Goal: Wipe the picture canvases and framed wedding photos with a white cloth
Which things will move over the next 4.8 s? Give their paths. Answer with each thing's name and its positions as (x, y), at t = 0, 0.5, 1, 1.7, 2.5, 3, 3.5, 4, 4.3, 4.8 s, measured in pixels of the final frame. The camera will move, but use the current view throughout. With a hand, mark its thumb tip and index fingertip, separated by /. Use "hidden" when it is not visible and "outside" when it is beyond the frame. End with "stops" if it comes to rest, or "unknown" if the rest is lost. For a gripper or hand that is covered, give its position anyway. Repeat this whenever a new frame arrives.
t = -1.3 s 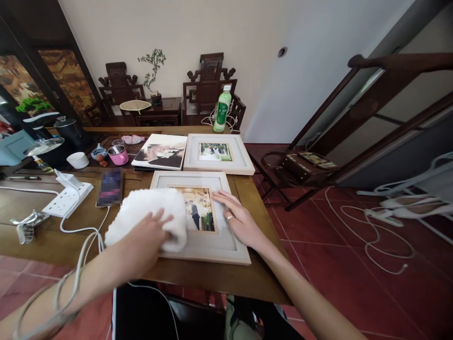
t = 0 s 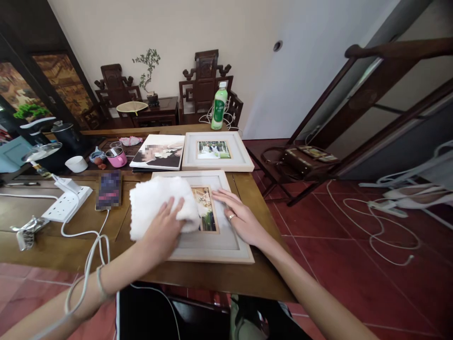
white cloth: (163, 206) (165, 202) (166, 181) (182, 218) (184, 234) (195, 199) (180, 228) (200, 179) (171, 177) (141, 222)
left hand: (170, 233)/(186, 222) (170, 227)/(188, 222) (175, 202)/(188, 195) (192, 249)/(206, 238) (195, 270)/(205, 260) (200, 224)/(212, 220) (190, 254)/(202, 254) (209, 194)/(214, 195) (176, 191)/(185, 192) (143, 247)/(164, 244)
right hand: (225, 209)/(210, 197) (227, 210)/(210, 197) (226, 211)/(209, 197) (226, 212)/(209, 199) (226, 211)/(210, 198) (225, 200)/(219, 184) (218, 209)/(204, 201) (227, 216)/(204, 202) (227, 217)/(204, 202) (225, 212)/(211, 204)

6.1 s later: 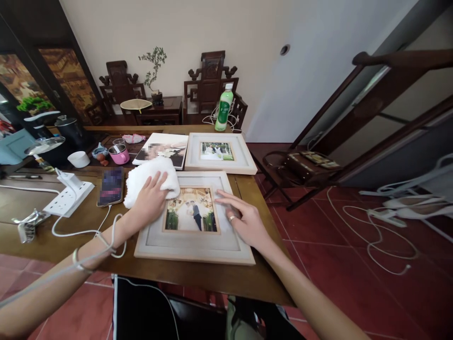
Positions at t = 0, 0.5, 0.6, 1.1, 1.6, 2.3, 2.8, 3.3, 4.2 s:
white cloth: (151, 181) (153, 236) (152, 219) (153, 188) (163, 210) (152, 197) hidden hidden (153, 190)
left hand: (161, 198)/(168, 194) (160, 269)/(171, 259) (160, 244)/(174, 237) (164, 212)/(168, 209) (181, 226)/(190, 216) (163, 212)/(171, 206) unknown

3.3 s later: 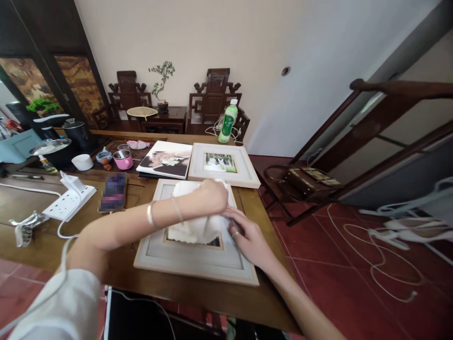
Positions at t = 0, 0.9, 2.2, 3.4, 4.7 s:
white cloth: hidden (157, 198) (154, 215) (164, 240) (179, 193)

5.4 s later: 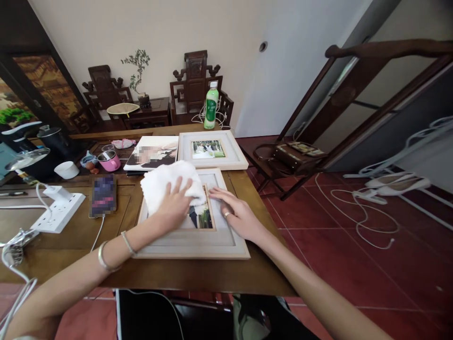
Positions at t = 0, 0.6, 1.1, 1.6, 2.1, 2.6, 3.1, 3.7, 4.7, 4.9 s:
white cloth: (172, 185) (183, 208) (194, 196) (171, 203) (195, 174) (141, 177) (137, 234) (192, 222) (137, 186) (132, 213)
left hand: (187, 207)/(195, 201) (200, 235)/(208, 228) (208, 221)/(215, 219) (177, 226)/(194, 221) (192, 189)/(212, 186) (148, 189)/(161, 189) (143, 263)/(161, 249) (206, 259)/(214, 249) (144, 200)/(155, 196) (144, 240)/(156, 233)
right hand: (224, 209)/(208, 198) (222, 209)/(209, 196) (223, 200)/(214, 185) (219, 206)/(211, 190) (224, 209)/(210, 194) (226, 208)/(211, 195) (223, 207)/(212, 200) (226, 209)/(214, 197) stops

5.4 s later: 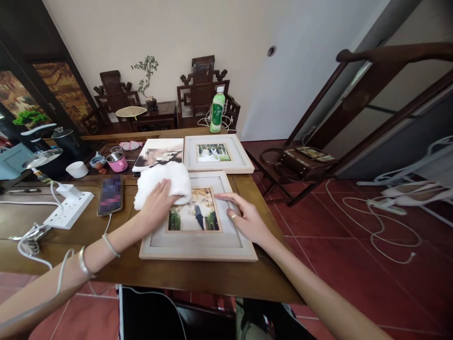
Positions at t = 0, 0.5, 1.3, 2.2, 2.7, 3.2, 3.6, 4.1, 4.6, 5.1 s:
white cloth: (163, 183) (177, 230) (175, 227) (181, 224) (180, 187) (189, 212) (194, 194) (200, 226) (199, 178) (155, 174)
left hand: (163, 201)/(178, 197) (174, 263)/(201, 244) (177, 263)/(200, 246) (191, 265)/(200, 244) (193, 209)/(201, 201) (197, 245)/(209, 236) (204, 221)/(215, 213) (207, 261)/(218, 254) (203, 194)/(215, 188) (159, 187)/(171, 187)
right hand: (229, 212)/(217, 198) (229, 212)/(216, 198) (228, 213)/(214, 198) (228, 213)/(215, 199) (228, 213)/(217, 202) (229, 212)/(220, 201) (226, 202)/(220, 186) (226, 201)/(219, 188) (228, 214)/(210, 202) (230, 216)/(211, 204)

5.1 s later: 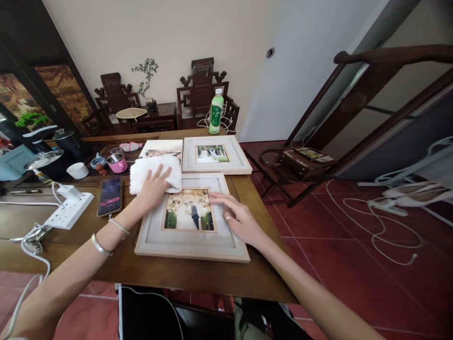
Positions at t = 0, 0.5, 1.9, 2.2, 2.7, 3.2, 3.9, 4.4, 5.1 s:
white cloth: (155, 175) (152, 226) (198, 233) (156, 232) (179, 236) (162, 179) (172, 215) (165, 185) (171, 182)
left hand: (158, 188)/(170, 187) (150, 252)/(171, 245) (211, 263)/(220, 256) (157, 265)/(179, 254) (178, 272)/(203, 262) (163, 199)/(180, 195) (169, 242)/(195, 237) (169, 205)/(184, 200) (176, 203)/(192, 197)

